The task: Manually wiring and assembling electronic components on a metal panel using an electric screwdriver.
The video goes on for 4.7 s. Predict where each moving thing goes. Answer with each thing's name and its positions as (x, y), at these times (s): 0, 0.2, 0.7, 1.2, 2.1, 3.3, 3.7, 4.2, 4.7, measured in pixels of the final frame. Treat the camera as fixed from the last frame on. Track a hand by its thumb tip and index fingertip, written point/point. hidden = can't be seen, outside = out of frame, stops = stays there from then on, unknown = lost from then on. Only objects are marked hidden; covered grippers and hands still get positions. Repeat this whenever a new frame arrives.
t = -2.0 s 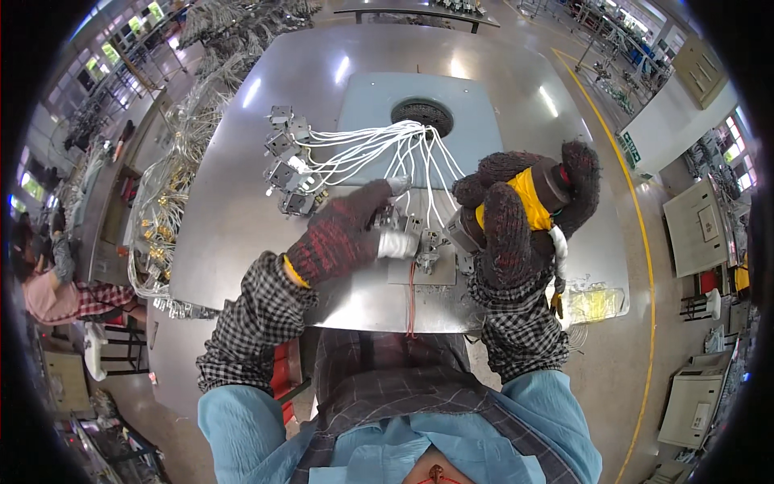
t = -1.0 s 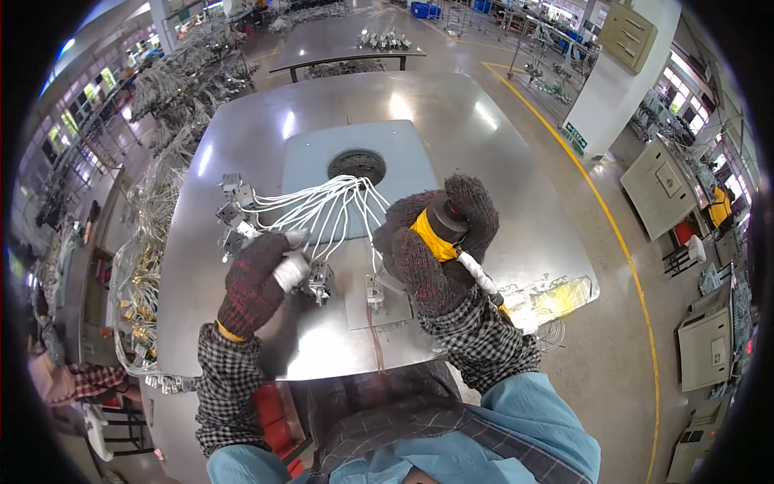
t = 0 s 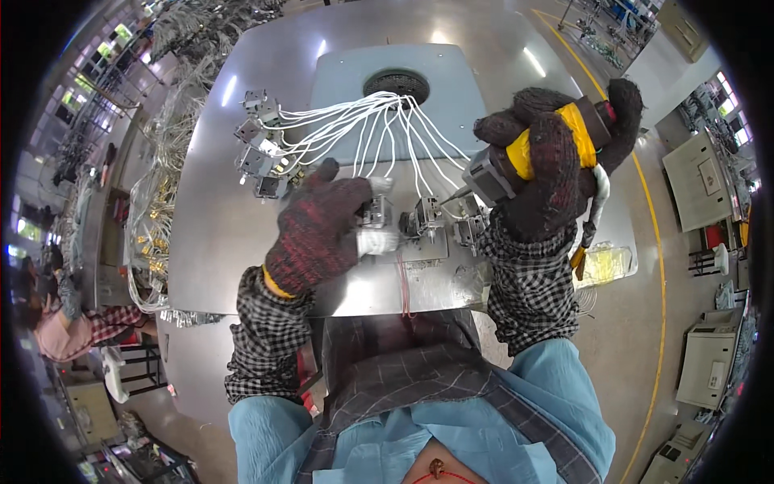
electric screwdriver with yellow tape: (538, 150) (544, 148) (528, 154) (513, 166) (501, 174) (504, 171) (505, 166) (537, 151) (569, 150)
metal thermostat with white lead: (424, 218) (432, 215) (461, 236) (461, 236) hidden hidden hidden hidden hidden
metal thermostat with white lead: (376, 214) (398, 219) (405, 213) (412, 219) stops
metal thermostat with white lead: hidden hidden hidden hidden (383, 235) (415, 219) (474, 222) stops
metal thermostat with white lead: hidden hidden hidden hidden hidden hidden (374, 211) (395, 206) (409, 207)
metal thermostat with white lead: hidden (317, 202) (317, 202) (317, 202) (317, 202) (317, 202) (340, 205) (372, 209) hidden
left hand: (394, 240)/(385, 189) (427, 245)/(422, 180) (421, 241)/(412, 190) (431, 251)/(419, 195) (399, 262)/(390, 198) (429, 245)/(409, 192) (385, 235)/(373, 189) (398, 227)/(401, 184) (435, 241)/(421, 180)
right hand: (551, 123)/(615, 83) (548, 122)/(617, 85) (531, 126)/(600, 76) (515, 144)/(593, 85) (484, 157)/(585, 102) (531, 177)/(563, 115) (554, 155)/(507, 116) (547, 124)/(585, 75) (578, 125)/(594, 88)

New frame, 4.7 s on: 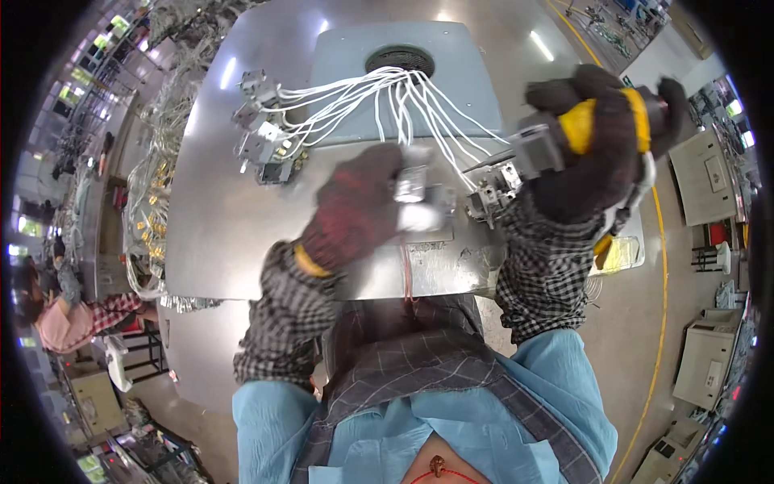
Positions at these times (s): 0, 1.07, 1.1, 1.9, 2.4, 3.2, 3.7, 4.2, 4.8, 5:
electric screwdriver with yellow tape: (583, 128) (509, 145) (509, 145) (571, 128) (551, 130) (509, 139) (571, 132) (512, 140) (510, 139) (542, 132)
metal thermostat with white lead: (411, 185) (413, 199) (413, 199) (439, 196) (444, 204) (444, 204) hidden hidden hidden hidden
metal thermostat with white lead: hidden (370, 200) (369, 199) (398, 176) (409, 191) (413, 196) (464, 195) hidden hidden hidden
metal thermostat with white lead: hidden hidden hidden hidden hidden (364, 186) (422, 181) (415, 198) (414, 197) (449, 197)
metal thermostat with white lead: (256, 149) (256, 149) (256, 149) (256, 149) (256, 149) (256, 149) (256, 149) (256, 149) (345, 183) (405, 195)
left hand: (439, 221)/(424, 157) (386, 229)/(378, 175) (384, 228)/(379, 175) (423, 208)/(409, 149) (429, 220)/(409, 164) (381, 204)/(372, 168) (438, 213)/(418, 151) (436, 229)/(411, 178) (374, 209)/(351, 151) (437, 222)/(419, 157)
right hand: (592, 102)/(609, 65) (508, 119)/(586, 60) (511, 116)/(586, 58) (601, 106)/(648, 74) (578, 106)/(649, 73) (476, 123)/(574, 56) (568, 96)/(638, 62) (492, 118)/(579, 59) (480, 129)/(578, 64) (541, 105)/(616, 51)

